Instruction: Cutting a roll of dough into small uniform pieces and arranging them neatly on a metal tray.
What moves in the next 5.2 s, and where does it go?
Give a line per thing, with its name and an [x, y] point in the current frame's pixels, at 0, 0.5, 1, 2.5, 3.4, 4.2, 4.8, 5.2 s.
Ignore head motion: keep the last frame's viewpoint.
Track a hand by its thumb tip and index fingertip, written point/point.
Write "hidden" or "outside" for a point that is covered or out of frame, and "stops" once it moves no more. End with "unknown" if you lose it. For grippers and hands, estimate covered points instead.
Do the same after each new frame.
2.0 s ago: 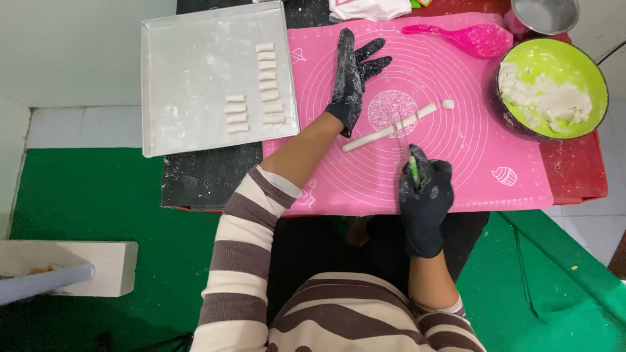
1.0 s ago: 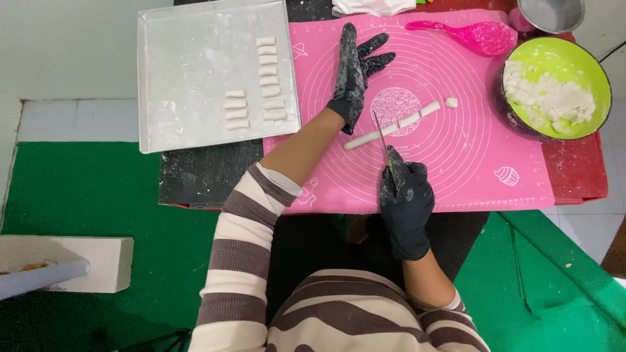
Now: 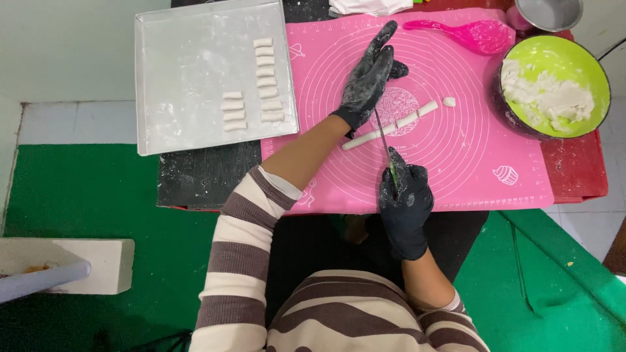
knife with green handle: [387, 153] [387, 152] [383, 152] [379, 159] [382, 155] [471, 141] [452, 153] [452, 153]
short white dough piece: [427, 109] [427, 109] [427, 109] [427, 109] [427, 109] [427, 109] [426, 111] [437, 135]
left hand: [389, 51]/[390, 27] [379, 40]/[362, 11] [351, 37]/[332, 16] [349, 44]/[330, 24] [348, 44]/[330, 24] [352, 44]/[335, 24] stops
right hand: [390, 174]/[394, 153] [390, 174]/[394, 152] [388, 172]/[390, 150] [381, 172]/[378, 151] [388, 171]/[389, 151] [470, 151]/[481, 131] [444, 116]/[418, 95] [423, 131]/[443, 118]

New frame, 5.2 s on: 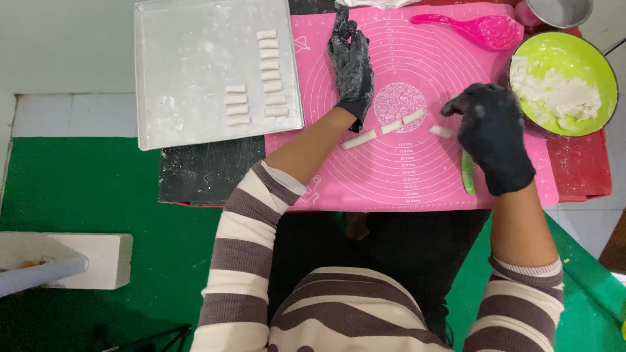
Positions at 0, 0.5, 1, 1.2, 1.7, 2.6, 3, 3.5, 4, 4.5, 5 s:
short white dough piece: [441, 131] [438, 135] [439, 120] [421, 102] [253, 69] [236, 70] [243, 71] [234, 75] stops
left hand: [358, 36]/[340, 16] [357, 30]/[345, 12] [39, 26]/outside [45, 53]/[45, 35] [121, 36]/[122, 20] [114, 51]/[106, 32] [114, 51]/[108, 32] [118, 45]/[118, 37] [176, 25]/[204, 38] [190, 28]/[215, 59] [164, 20]/[158, 8]
right hand: [427, 127]/[448, 114] [430, 145]/[434, 120] [436, 121]/[436, 114] [424, 97]/[415, 91] [250, 54]/[260, 65] [244, 64]/[232, 67] [250, 74]/[245, 62] [249, 77]/[229, 74] [249, 60]/[240, 52] [244, 75]/[249, 67] [346, 24]/[338, 20]

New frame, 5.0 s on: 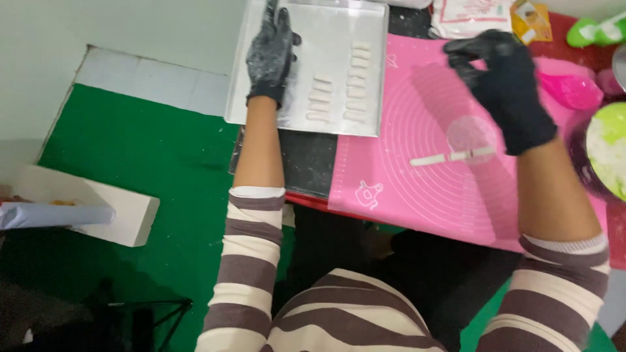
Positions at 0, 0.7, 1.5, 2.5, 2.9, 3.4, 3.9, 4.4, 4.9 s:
short white dough piece: [483, 152] [484, 156] [493, 165] [494, 169] [503, 177] [502, 184] [502, 186] [501, 180] [515, 150]
left hand: [285, 15]/[277, 2] [266, 17]/[238, 2] [261, 13]/outside [244, 22]/[204, 10] [247, 27]/[206, 17] [247, 31]/[205, 20] [247, 34]/[202, 17] [248, 34]/[205, 18] [253, 30]/[208, 15]
right hand: [455, 55]/[447, 49] [507, 171]/[475, 142] [521, 180]/[486, 149] [519, 187]/[486, 158] [533, 189]/[501, 158] [530, 198]/[497, 178] [501, 192]/[488, 172] [495, 181]/[489, 169] [518, 147]/[513, 140]

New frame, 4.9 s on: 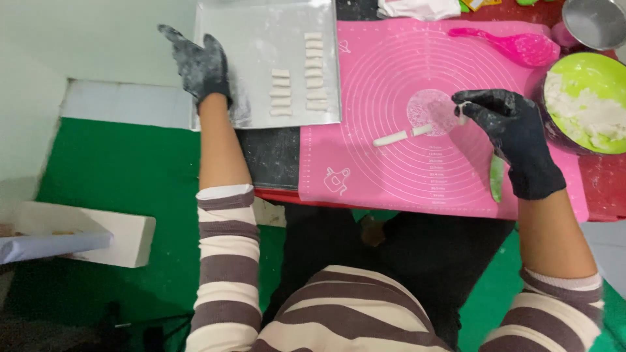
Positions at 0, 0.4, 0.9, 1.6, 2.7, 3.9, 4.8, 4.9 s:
short white dough piece: [461, 112] [344, 63] [279, 46] [283, 53] [285, 62] [280, 62] stops
left hand: [204, 36]/[156, 28] [215, 33]/[185, 20] [222, 31]/[197, 15] [225, 30]/[199, 14] [228, 31]/[198, 14] [259, 33]/[256, 24] [253, 33]/[255, 39] [256, 33]/[253, 34]
right hand: [466, 109]/[461, 103] [351, 63]/[333, 51] [280, 21]/[290, 42] [286, 45]/[282, 43] [287, 59]/[294, 56] [289, 54]/[291, 55] [462, 109]/[436, 92] [453, 134]/[418, 112]

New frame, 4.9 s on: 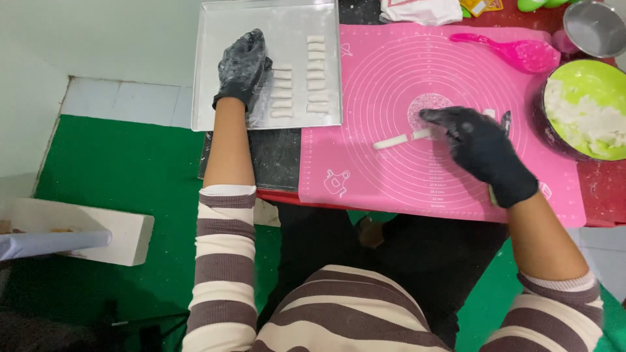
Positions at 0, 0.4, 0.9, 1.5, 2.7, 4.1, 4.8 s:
right hand: [456, 138]/[421, 115] [428, 141]/[407, 123] [429, 141]/[408, 126] [439, 145]/[413, 135] [440, 189]/[425, 157] [423, 189]/[423, 151] [414, 186]/[421, 146]

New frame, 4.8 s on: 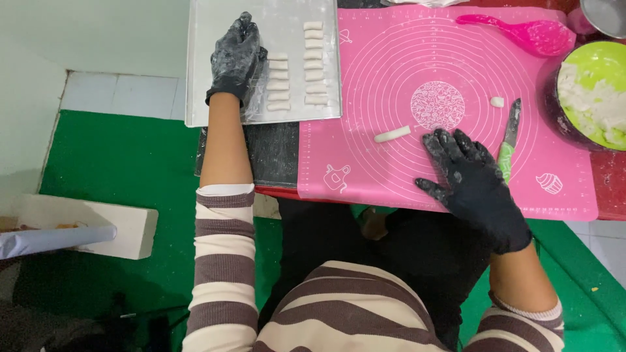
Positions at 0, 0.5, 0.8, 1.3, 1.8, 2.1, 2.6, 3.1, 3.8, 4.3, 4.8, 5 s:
short white dough piece: hidden [430, 128] [430, 126] [434, 124] [409, 65] [306, 31] [280, 42] [280, 45] [281, 44] [281, 43] [279, 43] [276, 45]
left hand: [252, 28]/[248, 16] [256, 29]/[247, 15] [253, 21]/[247, 14] [260, 51]/[252, 12] [263, 51]/[261, 12] [263, 50]/[258, 9] [229, 8]/[220, 3] [228, 8]/[219, 3] [254, 14]/[243, 2] [266, 22]/[250, 1] [259, 12]/outside [257, 14]/outside
right hand: [419, 180]/[426, 138] [435, 125]/[437, 85] [430, 134]/[430, 101] [433, 129]/[427, 115] [412, 71]/[405, 64] [310, 35]/[304, 31] [281, 43]/[279, 33] [279, 47]/[277, 38] [296, 41]/[296, 45] [280, 20]/[298, 38] [288, 27]/[291, 41] [276, 12]/[289, 32]

